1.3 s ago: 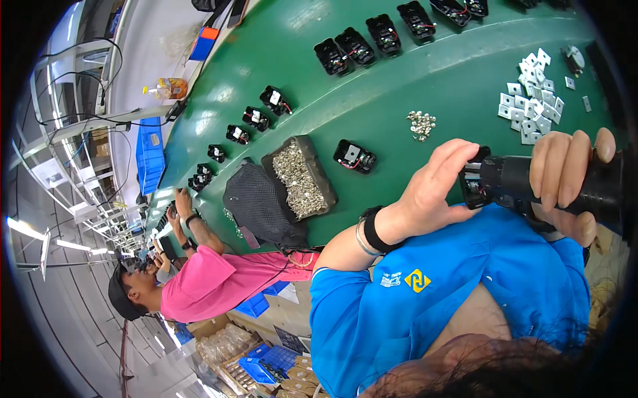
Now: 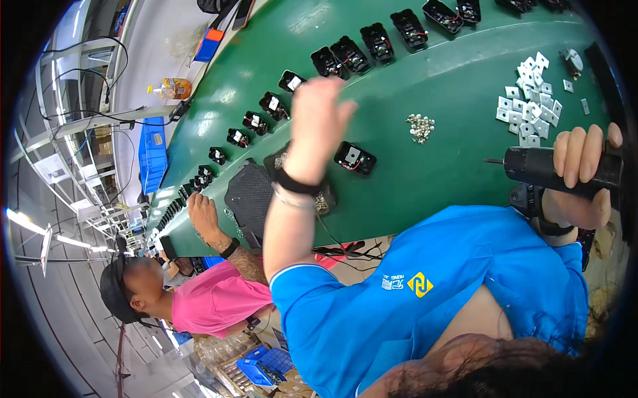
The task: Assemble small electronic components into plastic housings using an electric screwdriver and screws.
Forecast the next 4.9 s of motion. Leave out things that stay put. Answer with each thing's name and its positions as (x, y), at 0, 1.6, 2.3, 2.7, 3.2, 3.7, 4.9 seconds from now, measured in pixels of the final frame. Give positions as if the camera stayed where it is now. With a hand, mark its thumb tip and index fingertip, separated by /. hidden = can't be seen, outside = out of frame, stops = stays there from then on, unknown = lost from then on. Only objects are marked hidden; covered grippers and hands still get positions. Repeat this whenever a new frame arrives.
black electric screwdriver: (563, 169) (590, 186) (603, 206) (605, 208) (601, 214) (605, 211) (578, 175)
small silver screw: hidden (480, 164) (510, 158) (515, 163) (519, 177) (544, 179) (507, 163)
left hand: (355, 108)/(346, 85) (470, 154)/(477, 150) (503, 154)/(508, 155) (507, 162)/(512, 154) (512, 173)/(516, 165) (504, 145)/(510, 126) (309, 75)/(306, 73)

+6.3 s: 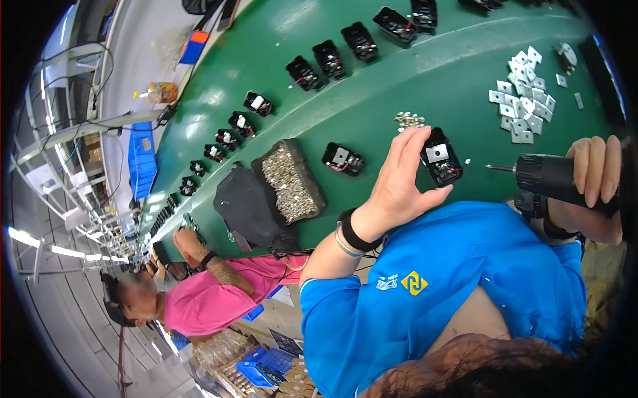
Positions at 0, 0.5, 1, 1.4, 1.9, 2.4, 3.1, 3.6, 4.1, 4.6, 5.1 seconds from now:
black electric screwdriver: (570, 177) (568, 185) (561, 180) (559, 189) (559, 183) (559, 169) (561, 174) (573, 174) (581, 193) (592, 200) (578, 176)
black plastic housing: (440, 159) (474, 167) (474, 167) (474, 174) (406, 150) (279, 104) stops
square metal plate: (437, 153) (469, 160) (468, 161) (469, 167) (404, 152) (344, 126) (276, 103) stops
square metal plate: (496, 97) (496, 97) (496, 97) (496, 97) (496, 97) (496, 97) (496, 97) (496, 97) (496, 97) (504, 90) (406, 69)
small silver screw: hidden hidden hidden hidden hidden hidden hidden (476, 157) (498, 175) (528, 174) (516, 161)
left hand: (443, 188)/(431, 129) (470, 189)/(463, 136) (470, 190)/(469, 140) (468, 195)/(471, 146) (401, 169)/(397, 122) (290, 114)/(267, 83) (412, 159)/(412, 153) (465, 156)/(472, 151) (493, 168)/(499, 168) (493, 106)/(494, 97) (399, 77)/(400, 74)

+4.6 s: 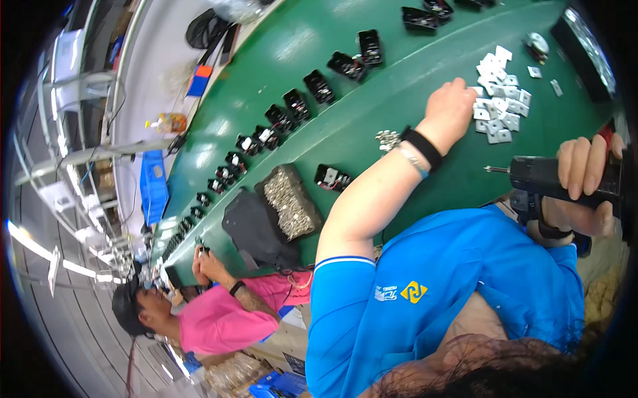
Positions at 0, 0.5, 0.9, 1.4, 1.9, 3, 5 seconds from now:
black electric screwdriver: (566, 179) (548, 159) (529, 156) (528, 153) (528, 154) (527, 162) (540, 163)
black plastic housing: (280, 119) (280, 119) (280, 119) (280, 119) (274, 124) (438, 160) (443, 166)
square metal plate: (476, 92) (372, 90) (319, 104) (279, 117) (277, 120) (434, 155) (443, 160)
small silver screw: (487, 168) (479, 159) (459, 162) (460, 159) (460, 160) (443, 161) (466, 160)
left hand: (467, 111)/(467, 101) (368, 99)/(369, 96) (271, 118)/(268, 116) (275, 118)/(273, 118) (269, 119)/(263, 110) (446, 180)/(428, 134) (447, 173)/(440, 139)
right hand: (602, 221)/(610, 144) (607, 186)/(604, 138) (588, 161)/(580, 123) (596, 136)/(586, 74) (591, 168)/(587, 105) (578, 214)/(581, 103) (578, 207)/(580, 122)

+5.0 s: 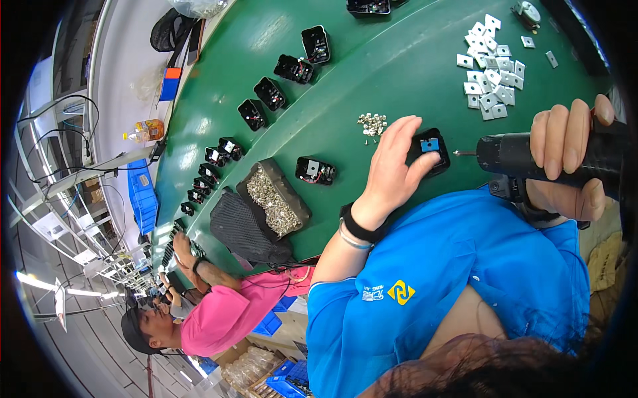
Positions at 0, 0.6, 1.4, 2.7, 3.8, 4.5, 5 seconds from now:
black electric screwdriver: (548, 156) (533, 149) (532, 149) (512, 149) (539, 137) (607, 176) hidden
black plastic housing: (430, 152) (437, 152) (440, 157) (228, 135) (230, 140) stops
bunch of black plastic housings: (270, 94) (270, 94) (270, 94) (270, 94) (259, 103) (267, 90) (548, 222)
square metal plate: (430, 145) (432, 147) (435, 152) (226, 134) (231, 135) hidden hidden
small silver screw: (457, 152) (434, 152) hidden hidden hidden hidden hidden
left hand: (435, 158)/(425, 121) (442, 176)/(418, 122) (445, 181)/(426, 133) (243, 148)/(218, 129) (279, 89)/(254, 85) (260, 89)/(247, 86) (541, 205)/(544, 180)
right hand: (590, 212)/(596, 110) (574, 201)/(574, 83) (563, 200)/(565, 89) (582, 171)/(569, 134) (579, 154)/(568, 76) unknown

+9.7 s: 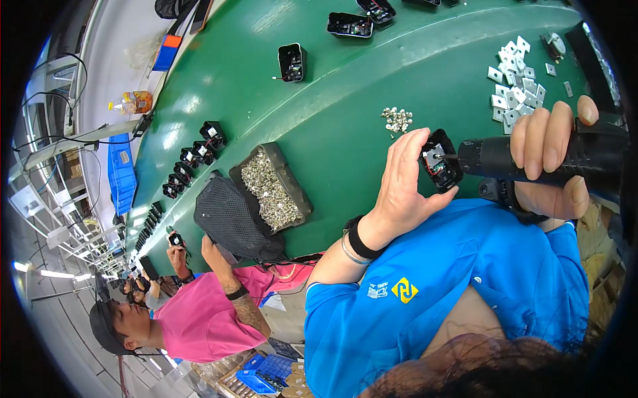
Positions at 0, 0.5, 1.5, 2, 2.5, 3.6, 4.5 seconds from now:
black electric screwdriver: (543, 159) (543, 163) (544, 172) (546, 179) (545, 176) (552, 188) (542, 174)
black plastic housing: (441, 161) (442, 162) (442, 167) (444, 168) (438, 164) (350, 187) (350, 187)
left hand: (446, 187)/(428, 130) (446, 187)/(433, 134) (447, 192)/(432, 138) (447, 192)/(435, 139) (440, 190)/(424, 138) (453, 177)/(452, 166) (387, 189)/(355, 150)
right hand: (576, 215)/(587, 101) (557, 223)/(574, 125) (553, 234)/(584, 129) (535, 239)/(571, 156) (563, 247)/(592, 144) (593, 238)/(608, 140) (591, 202)/(584, 152)

